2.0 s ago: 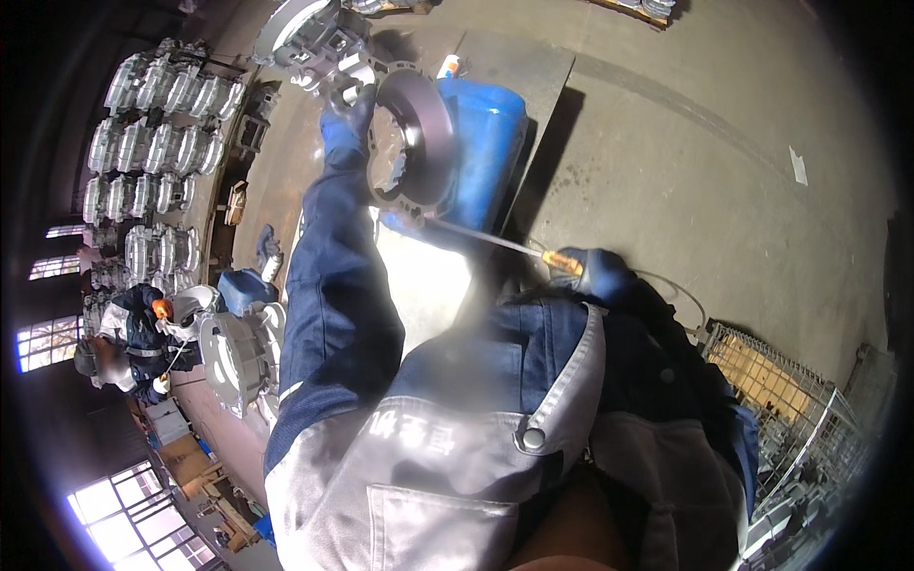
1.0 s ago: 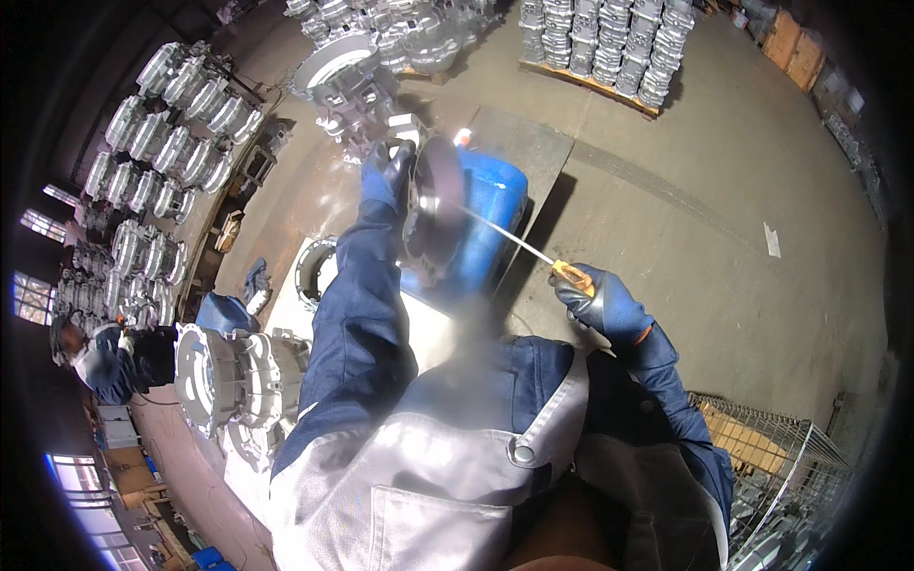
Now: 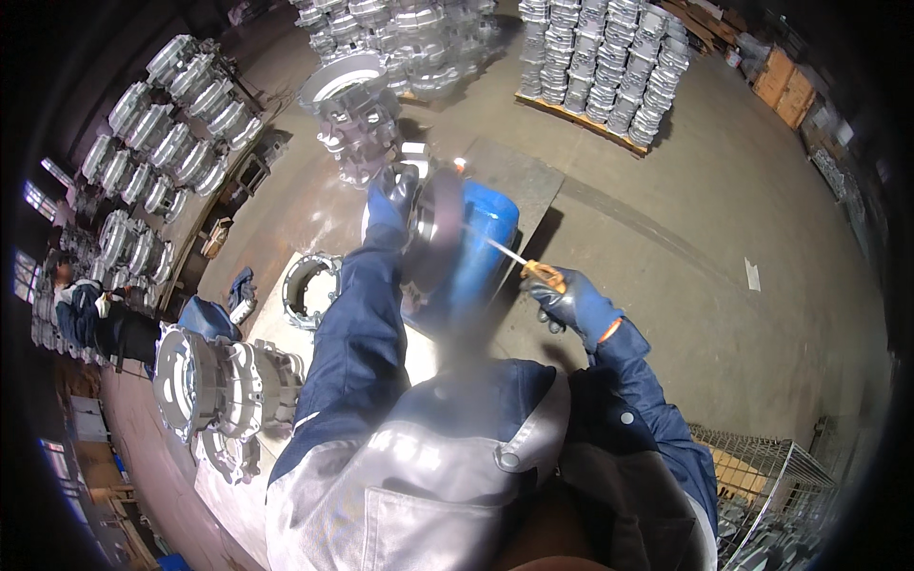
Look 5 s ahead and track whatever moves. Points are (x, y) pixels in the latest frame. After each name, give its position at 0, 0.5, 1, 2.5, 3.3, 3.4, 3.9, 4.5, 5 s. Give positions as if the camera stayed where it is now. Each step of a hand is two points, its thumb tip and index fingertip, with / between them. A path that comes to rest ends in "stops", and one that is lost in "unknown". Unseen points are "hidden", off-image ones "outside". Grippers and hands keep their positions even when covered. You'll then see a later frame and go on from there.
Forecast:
orange-handled metal file: (511, 256) (528, 234) (516, 235) (529, 228) (516, 212) (515, 211) (511, 214) (508, 222) (519, 233)
left hand: (415, 171)/(412, 172) (415, 168)/(413, 168) (409, 172)/(397, 169) (422, 169)/(409, 159) (417, 173)/(405, 158) stops
right hand: (532, 287)/(528, 278) (535, 270)/(534, 264) (533, 266)/(529, 262) (540, 256)/(535, 255) (525, 231)/(528, 231) (526, 226)/(526, 226) (520, 228)/(518, 230) (518, 232)/(514, 236) (517, 253)/(517, 250)

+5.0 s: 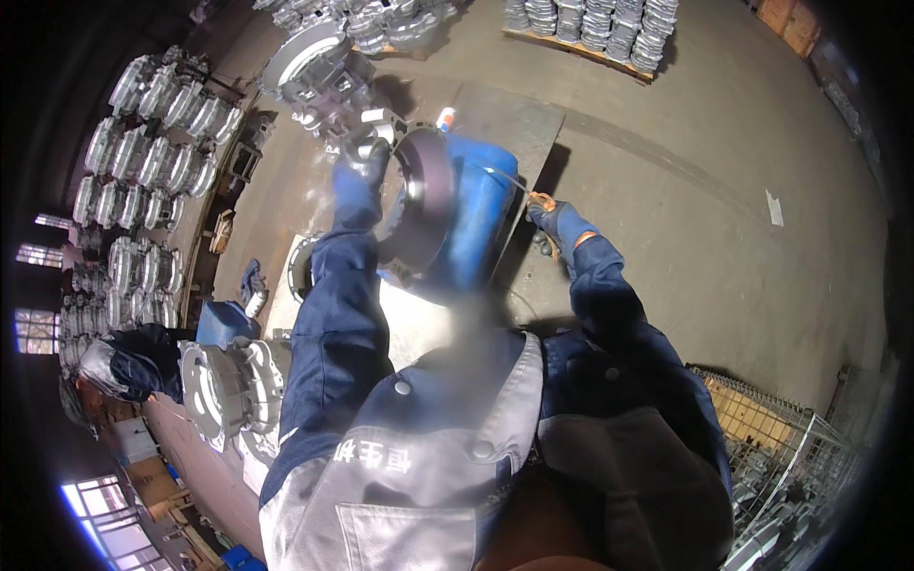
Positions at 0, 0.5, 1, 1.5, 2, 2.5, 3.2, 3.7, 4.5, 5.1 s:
orange-handled metal file: (518, 186) (508, 192) (508, 239) (519, 271) (533, 186) (568, 182) (580, 203) (605, 200) (563, 179) (587, 186)
round cast aluminum housing: (407, 197) (407, 194) (408, 196) (409, 203) (405, 201) (407, 195) (278, 28) (268, 75) (284, 67) (284, 67)
round cast aluminum housing: (317, 268) (317, 268) (317, 268) (317, 268) (317, 268) (317, 268) (317, 268) (317, 268) (328, 275) (366, 214)
left hand: (383, 144)/(369, 130) (384, 143)/(369, 129) (380, 144)/(364, 131) (379, 146)/(362, 136) (332, 150)/(330, 141) (378, 183)/(392, 181) (279, 24)/(273, 26) (304, 45)/(296, 45) (361, 284)/(351, 290) (335, 215)/(337, 223)
right hand: (518, 207)/(519, 204) (516, 201)/(515, 206) (520, 257)/(519, 254) (564, 294)/(557, 298) (529, 198)/(538, 200) (579, 199)/(579, 204) (595, 226)/(593, 227) (589, 212)/(591, 217) (588, 208)/(588, 209) (598, 208)/(588, 214)

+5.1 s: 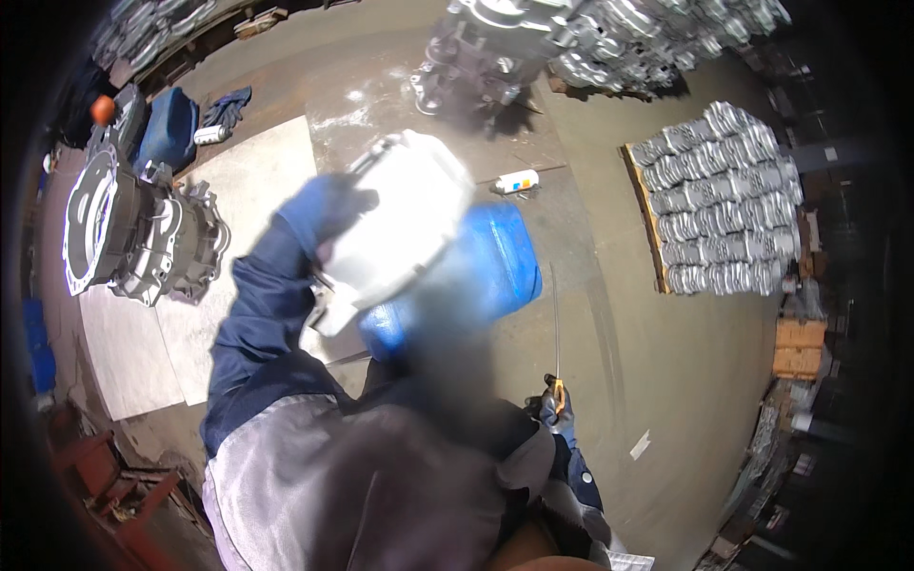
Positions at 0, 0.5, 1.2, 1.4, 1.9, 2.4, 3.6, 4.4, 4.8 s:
orange-handled metal file: (557, 357) (552, 385) (528, 306) (541, 360) (452, 391) (461, 390) (491, 404) (489, 382) (487, 388)
round cast aluminum housing: (393, 228) (443, 283) (441, 290) (441, 290) (441, 290) (444, 293) (431, 287) (428, 272) (427, 268)
left hand: (365, 198)/(357, 201) (474, 327)/(476, 309) (368, 363)/(361, 338) (386, 343)/(373, 309) (363, 314)/(353, 286) (395, 307)/(403, 253) (430, 312)/(420, 285) (422, 293)/(409, 271) (419, 289)/(406, 270)
right hand: (546, 381)/(535, 372) (547, 427)/(553, 411) (525, 329)/(543, 328) (542, 386)/(551, 388) (447, 417)/(463, 399) (472, 417)/(480, 409) (480, 429)/(480, 433) (472, 405)/(472, 395) (469, 411)/(462, 406)

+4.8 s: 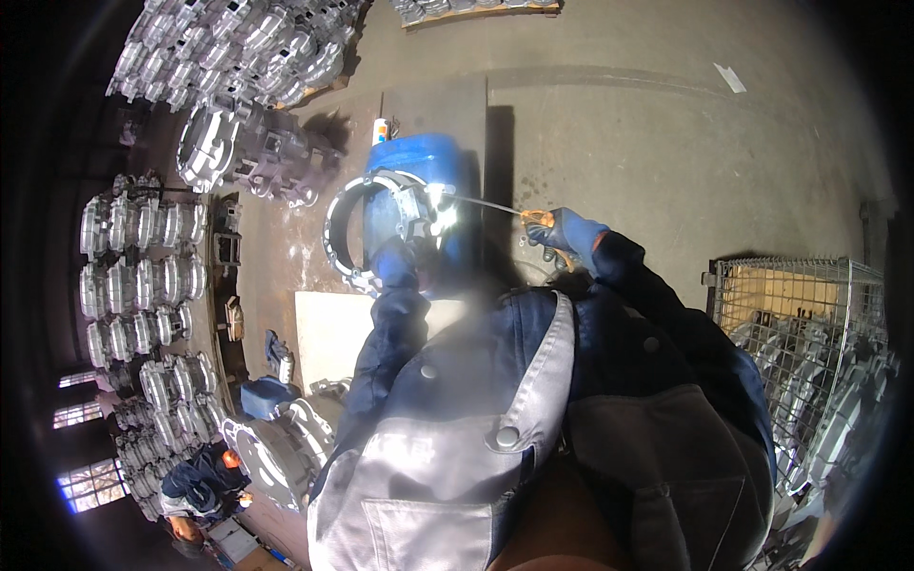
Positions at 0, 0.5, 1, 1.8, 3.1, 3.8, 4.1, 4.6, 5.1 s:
orange-handled metal file: (506, 208) (506, 226) (510, 218) (396, 233) (522, 228) (536, 206) (568, 221) (526, 238) (532, 235)
round cast aluminum housing: (387, 230) (387, 230) (384, 230) (369, 246) (391, 224) stops
left hand: (415, 241)/(400, 247) (413, 244)/(402, 245) (426, 241)/(406, 241) (394, 338)/(376, 341) (407, 211)/(411, 211) (407, 260)/(397, 256) (437, 229)/(417, 235) (410, 226)/(398, 226) (408, 242)/(413, 235)
right hand: (522, 234)/(522, 239) (530, 250)/(522, 239) (534, 245)/(528, 234) (417, 241)/(412, 223) (555, 246)/(544, 243) (564, 225)/(562, 228) (587, 249)/(583, 246) (555, 259)/(548, 252) (556, 257)/(552, 253)

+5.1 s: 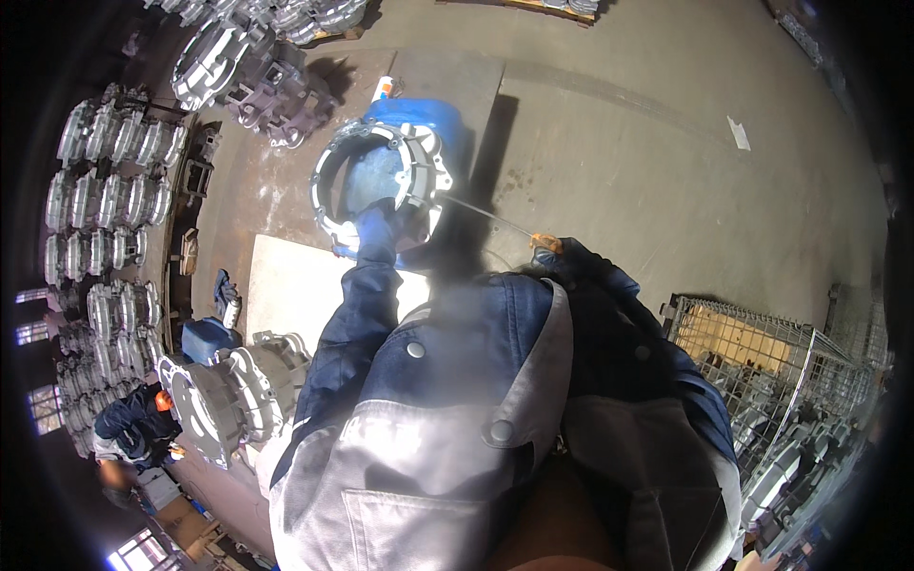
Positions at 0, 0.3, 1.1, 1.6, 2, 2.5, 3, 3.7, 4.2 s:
orange-handled metal file: (514, 227) (519, 219) (491, 154) (628, 226) (597, 210) (466, 180) (450, 197) (444, 187) (439, 157)
round cast aluminum housing: (378, 186) (374, 184) (371, 183) (414, 175) (385, 167) (355, 165) (351, 158) (362, 151) (361, 155)
left hand: (387, 205)/(394, 199) (402, 212)/(391, 194) (346, 187)/(357, 185) (492, 77)/(490, 76) (432, 91)/(429, 89) (304, 135)/(302, 132) (303, 101)/(306, 90) (341, 103)/(320, 88) (329, 108)/(323, 97)
right hand: (533, 254)/(530, 249) (542, 244)/(544, 242) (487, 154)/(516, 173) (589, 290)/(598, 281) (588, 252)/(593, 229) (467, 193)/(468, 181) (465, 202)/(457, 193) (460, 190)/(455, 185) (468, 176)/(452, 163)

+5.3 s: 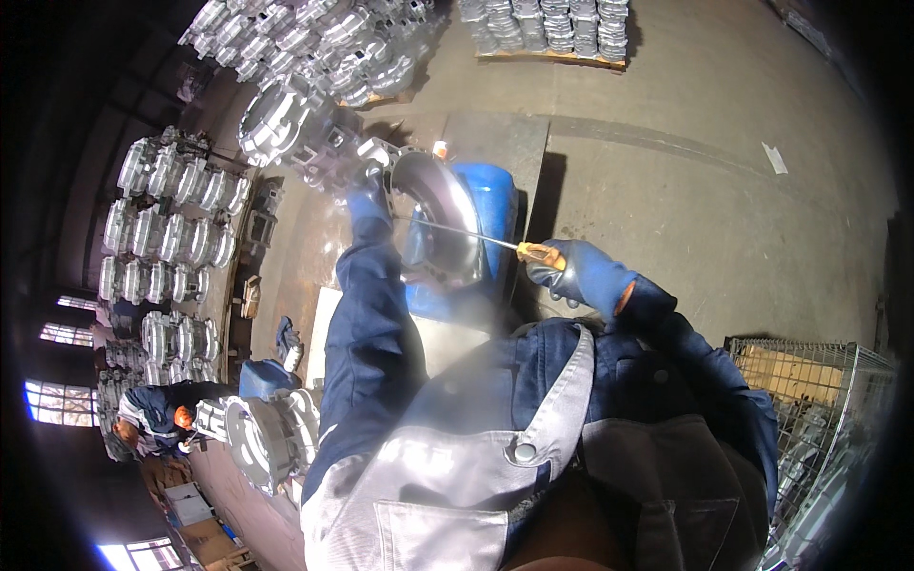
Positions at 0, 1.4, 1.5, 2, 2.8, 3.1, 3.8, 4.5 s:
orange-handled metal file: (497, 241) (503, 221) (517, 200) (506, 198) (500, 193) (502, 186) (513, 166) (510, 170)
left hand: (376, 165)/(376, 160) (375, 173)/(378, 165) (375, 177)/(377, 168) (383, 172)/(386, 163) (382, 171)/(386, 165) (381, 171)/(385, 164) (398, 173)/(391, 169) (400, 174)/(391, 168)
right hand: (531, 266)/(530, 258) (524, 237)/(521, 234) (531, 223)/(532, 223) (535, 223)/(535, 220) (521, 209)/(521, 204) (516, 206)/(514, 193) (522, 187)/(527, 177) (529, 192)/(523, 178)

